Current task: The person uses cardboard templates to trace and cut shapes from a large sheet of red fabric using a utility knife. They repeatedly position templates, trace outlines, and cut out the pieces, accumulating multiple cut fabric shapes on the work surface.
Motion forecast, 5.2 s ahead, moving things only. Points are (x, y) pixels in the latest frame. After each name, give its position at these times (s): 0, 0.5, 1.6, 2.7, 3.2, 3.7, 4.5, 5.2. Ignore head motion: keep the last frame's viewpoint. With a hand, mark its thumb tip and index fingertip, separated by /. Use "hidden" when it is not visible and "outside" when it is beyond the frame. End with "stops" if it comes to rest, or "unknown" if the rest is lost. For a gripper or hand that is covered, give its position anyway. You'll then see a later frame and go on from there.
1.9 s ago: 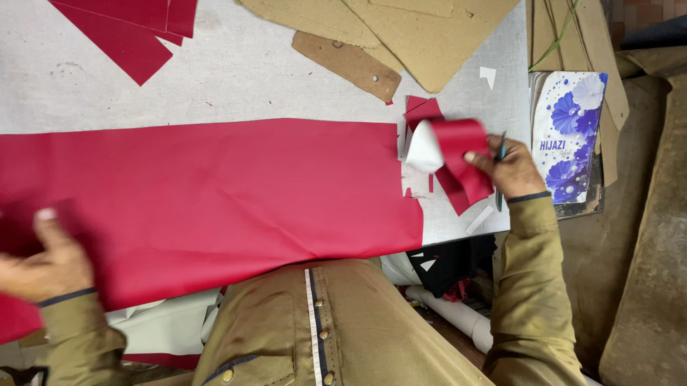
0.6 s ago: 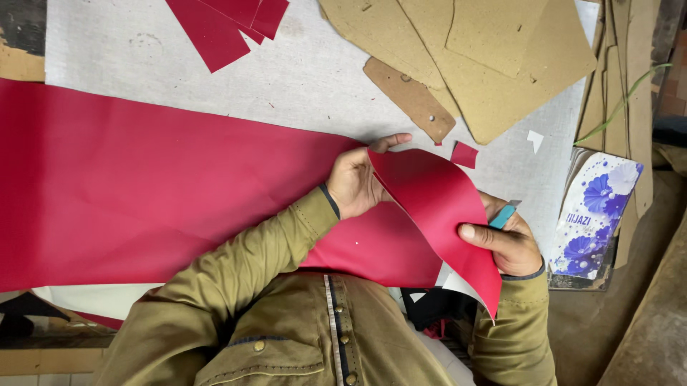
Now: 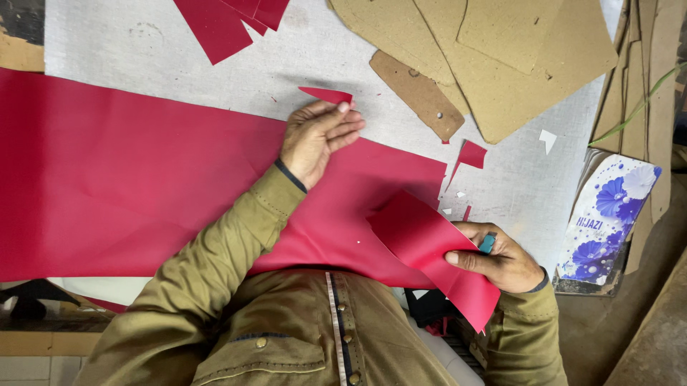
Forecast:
teal utility knife: (487, 243) outside (446, 131) (420, 212) (394, 151) (399, 174) (406, 209) (325, 160)
small brown cardboard template: (416, 93) hidden (420, 87) (373, 164) (366, 161) (366, 165) (371, 167) (381, 170)
bunch of cut red fabric pieces: (435, 252) (269, 3) (234, 17) stops
small triangular red fabric scrap: (328, 95) (267, 209) (118, 255) stops
left hand: (342, 112)/(347, 115) (272, 231)/(257, 237) (332, 264)/(340, 191) (324, 174)/(326, 158) (340, 189)/(354, 171) (330, 188)/(351, 175) (322, 179)/(327, 157) (350, 160)/(391, 170)
right hand: (448, 261)/(431, 241) (291, 18)/outside (442, 129)/(446, 105) (423, 198)/(417, 180) (409, 171)/(393, 147) (412, 168)/(401, 152) (403, 190)/(412, 176) (319, 164)/(330, 140)

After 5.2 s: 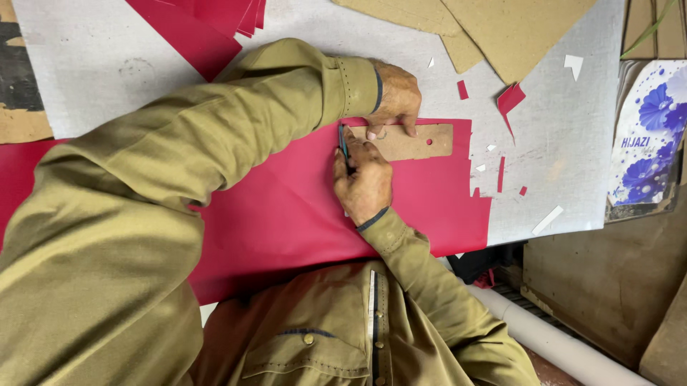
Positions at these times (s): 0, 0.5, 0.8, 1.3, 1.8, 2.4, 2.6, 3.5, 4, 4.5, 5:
teal utility knife: (343, 147) (356, 189) (356, 167) (471, 154) (457, 130) (447, 216) (443, 208) (357, 195) (350, 201) (362, 205) (444, 193)
small brown cardboard template: (400, 142) (396, 142) (394, 137) (383, 143) (401, 207) (395, 188) (394, 183) (402, 176) (403, 177) (400, 176) (389, 181)
rectangular red fabric strip: hidden hidden hidden hidden (397, 135) (479, 55) stops
left hand: (368, 139)/(412, 139) (372, 135)/(414, 138) (366, 134)/(413, 131) (369, 135)/(391, 135) (382, 231)/(378, 198) (361, 213)/(351, 183) (352, 207)/(348, 180) (365, 175)/(402, 166) (368, 175)/(407, 170) (364, 175)/(413, 166) (356, 178)/(400, 169)
right hand: (339, 153)/(344, 125) (362, 197)/(353, 174) (375, 174)/(354, 162) (488, 169)/(470, 153) (440, 127)/(454, 119) (432, 203)/(435, 183) (436, 191)/(437, 178) (356, 210)/(359, 184) (347, 206)/(350, 183) (384, 213)/(362, 200) (465, 208)/(442, 190)

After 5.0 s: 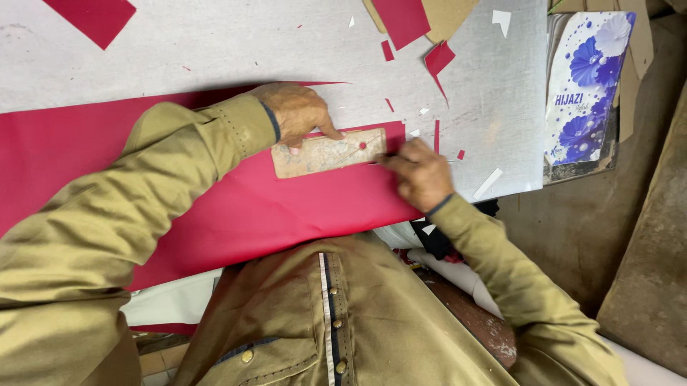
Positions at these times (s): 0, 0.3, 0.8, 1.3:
teal utility knife: (384, 161) (436, 151) (400, 160) (393, 109)
small brown cardboard template: (328, 152) (341, 151) (301, 154) (344, 146)
left hand: (292, 151)/(339, 140) (316, 144)/(346, 138) (364, 155)/(379, 133) (334, 166)/(331, 126)
right hand: (407, 175)/(381, 158) (435, 160)/(434, 144) (401, 166)/(401, 145) (380, 120)/(376, 96)

